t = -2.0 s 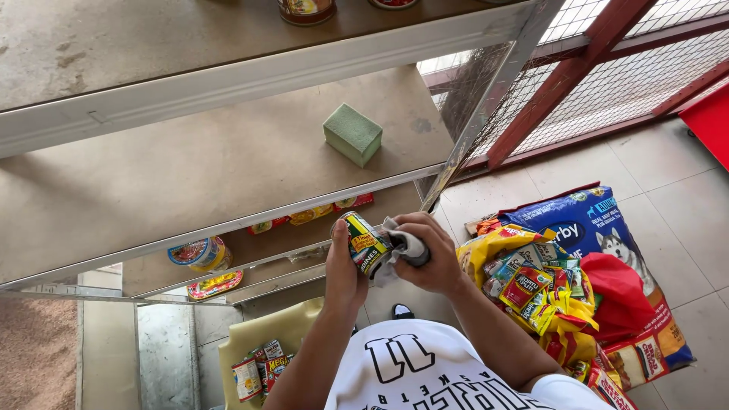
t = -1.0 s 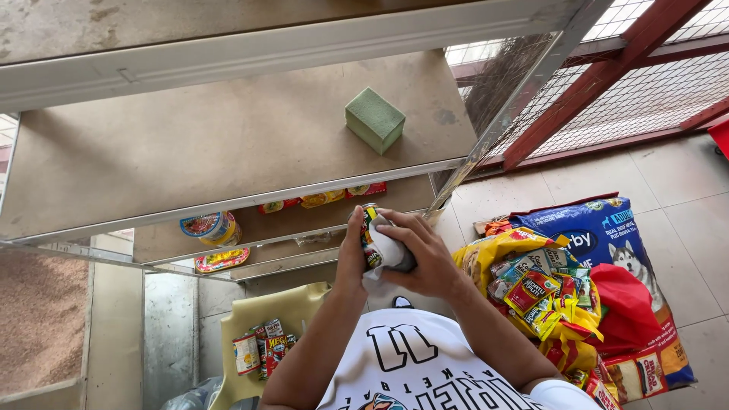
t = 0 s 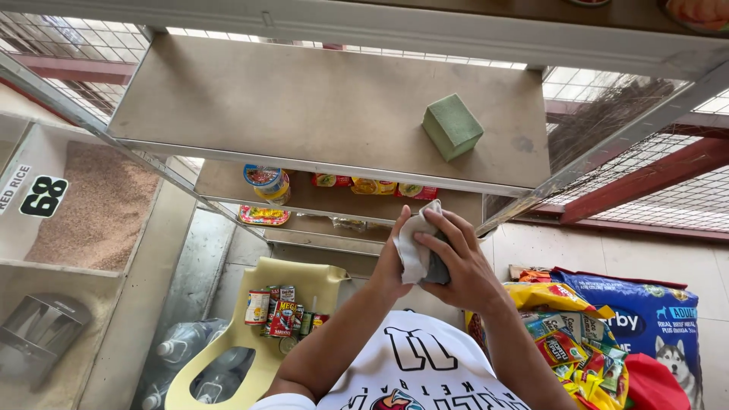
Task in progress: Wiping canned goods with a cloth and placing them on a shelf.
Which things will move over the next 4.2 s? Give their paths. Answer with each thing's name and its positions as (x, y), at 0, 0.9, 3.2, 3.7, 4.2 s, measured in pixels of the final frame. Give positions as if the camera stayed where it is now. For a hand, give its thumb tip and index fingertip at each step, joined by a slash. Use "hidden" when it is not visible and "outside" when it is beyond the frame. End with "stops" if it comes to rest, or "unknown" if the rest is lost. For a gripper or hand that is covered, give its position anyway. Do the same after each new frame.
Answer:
white and gray cloth: (419, 247) (464, 271) hidden hidden (499, 307)
green Young's Town sardines can: hidden (454, 287) outside outside hidden
left hand: (401, 208)/(437, 215) (423, 242)/(458, 241) outside outside (286, 69)/(261, 53)
right hand: (417, 277)/(414, 234) (453, 316)/(449, 253) unknown

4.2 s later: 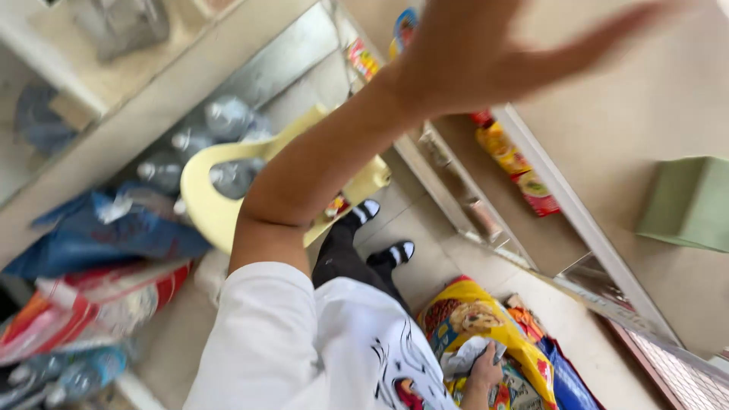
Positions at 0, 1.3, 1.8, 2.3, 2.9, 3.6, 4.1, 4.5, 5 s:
white and gray cloth: (467, 356) hidden hidden (492, 385) (466, 360) (472, 302) (512, 320) (506, 332) (518, 349)
small red beef loaf can: (336, 206) (335, 226) (349, 225) (436, 291) hidden hidden (440, 292) (469, 282) (470, 298)
left hand: (612, 42)/outside (348, 224)/(325, 236) (355, 217)/(352, 225) (437, 257)/(440, 298) (463, 296)/(469, 323) (470, 246)/(488, 264) (493, 256)/(501, 284) (504, 248)/(500, 289) (511, 268)/(502, 306)

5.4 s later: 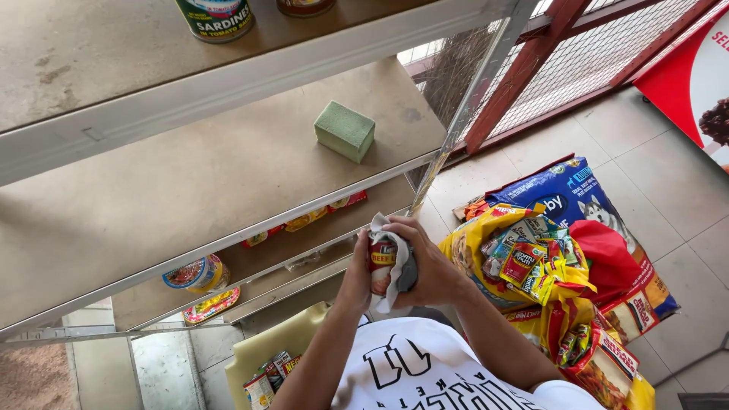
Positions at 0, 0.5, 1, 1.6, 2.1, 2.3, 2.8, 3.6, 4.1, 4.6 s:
white and gray cloth: (399, 264) (421, 259) (409, 274) (402, 274) (410, 267) (400, 272) (425, 255) (431, 228) (420, 237) (436, 213)
small red beef loaf can: (382, 266) (396, 284) (390, 274) (385, 277) (388, 283) (382, 272) (397, 270) (407, 233) (396, 244) (405, 243)
left hand: (361, 231)/(397, 238) (383, 239)/(413, 253) (378, 240)/(404, 254) (373, 241)/(399, 255) (379, 248)/(401, 261) (371, 242)/(402, 252) (398, 249)/(403, 244) (400, 223)/(405, 217) (384, 217)/(399, 213) (392, 220)/(409, 212)
right hand: (385, 295)/(385, 230) (400, 275)/(407, 238) (395, 305)/(394, 243) (391, 307)/(387, 242) (399, 271)/(397, 251) (388, 299)/(389, 244) (409, 263)/(414, 236) (412, 254)/(429, 195) (405, 259)/(406, 209) (420, 221)/(442, 185)

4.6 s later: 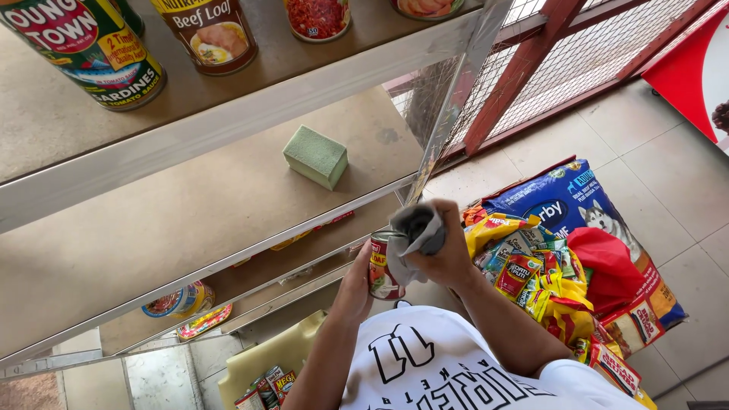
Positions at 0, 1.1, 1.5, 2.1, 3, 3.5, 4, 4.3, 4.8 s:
white and gray cloth: (415, 237) (401, 257) (413, 253) (397, 257) (407, 244) (410, 245) (446, 193) (434, 224) (423, 241)
small red beef loaf can: (384, 266) (383, 281) (386, 263) (379, 281) (388, 264) (395, 273) (397, 244) (410, 252) hidden
left hand: (370, 243)/(390, 233) (383, 248)/(393, 232) (366, 244)/(385, 233) (359, 240)/(382, 232) (367, 231)/(392, 228) (380, 231)/(394, 227) (382, 229)/(387, 219) (388, 228)/(400, 224) (404, 232)/(397, 222)
right hand: (398, 245)/(420, 208) (392, 275)/(396, 229) (392, 286)/(402, 221) (384, 280)/(386, 228) (393, 270)/(394, 218) (402, 264)/(404, 215) (462, 208)/(453, 180) (427, 243)/(420, 203) (422, 260)/(412, 214)

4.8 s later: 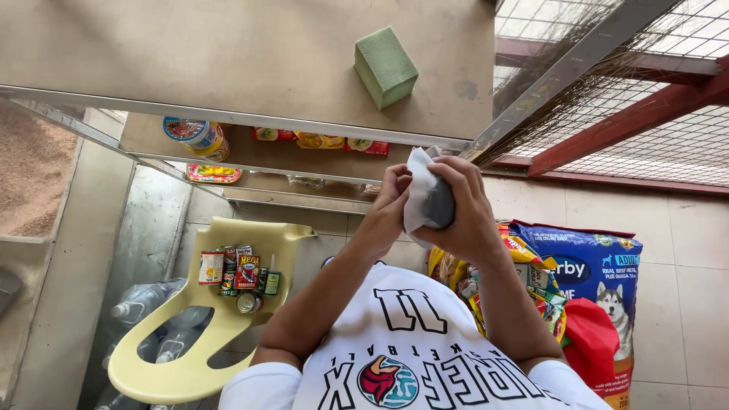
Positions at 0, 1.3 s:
white and gray cloth: (427, 199) (336, 186)
left hand: (414, 182)/(413, 169) (304, 151)/(331, 157)
right hand: (414, 218)/(433, 165) (322, 214)/(339, 146)

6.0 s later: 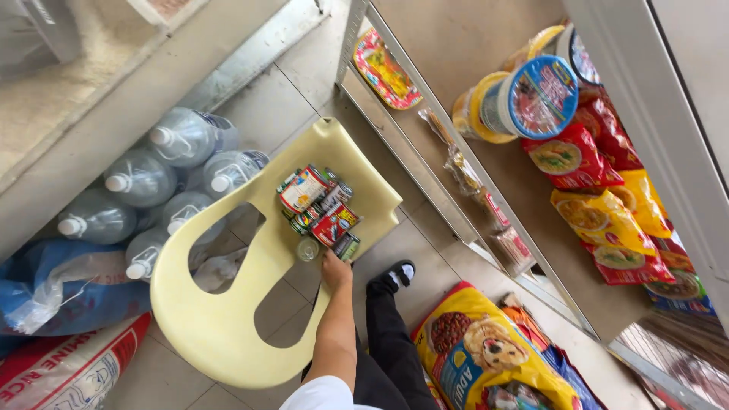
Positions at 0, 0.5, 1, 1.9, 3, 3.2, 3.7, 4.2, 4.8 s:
white and gray cloth: hidden hidden (506, 393) outside outside outside outside outside outside
small green can: (346, 247) (345, 244) (399, 302) hidden outside outside outside outside outside
left hand: (348, 259)/(330, 252) (354, 256)/(336, 251) (394, 321)/(398, 288) outside outside outside outside outside outside

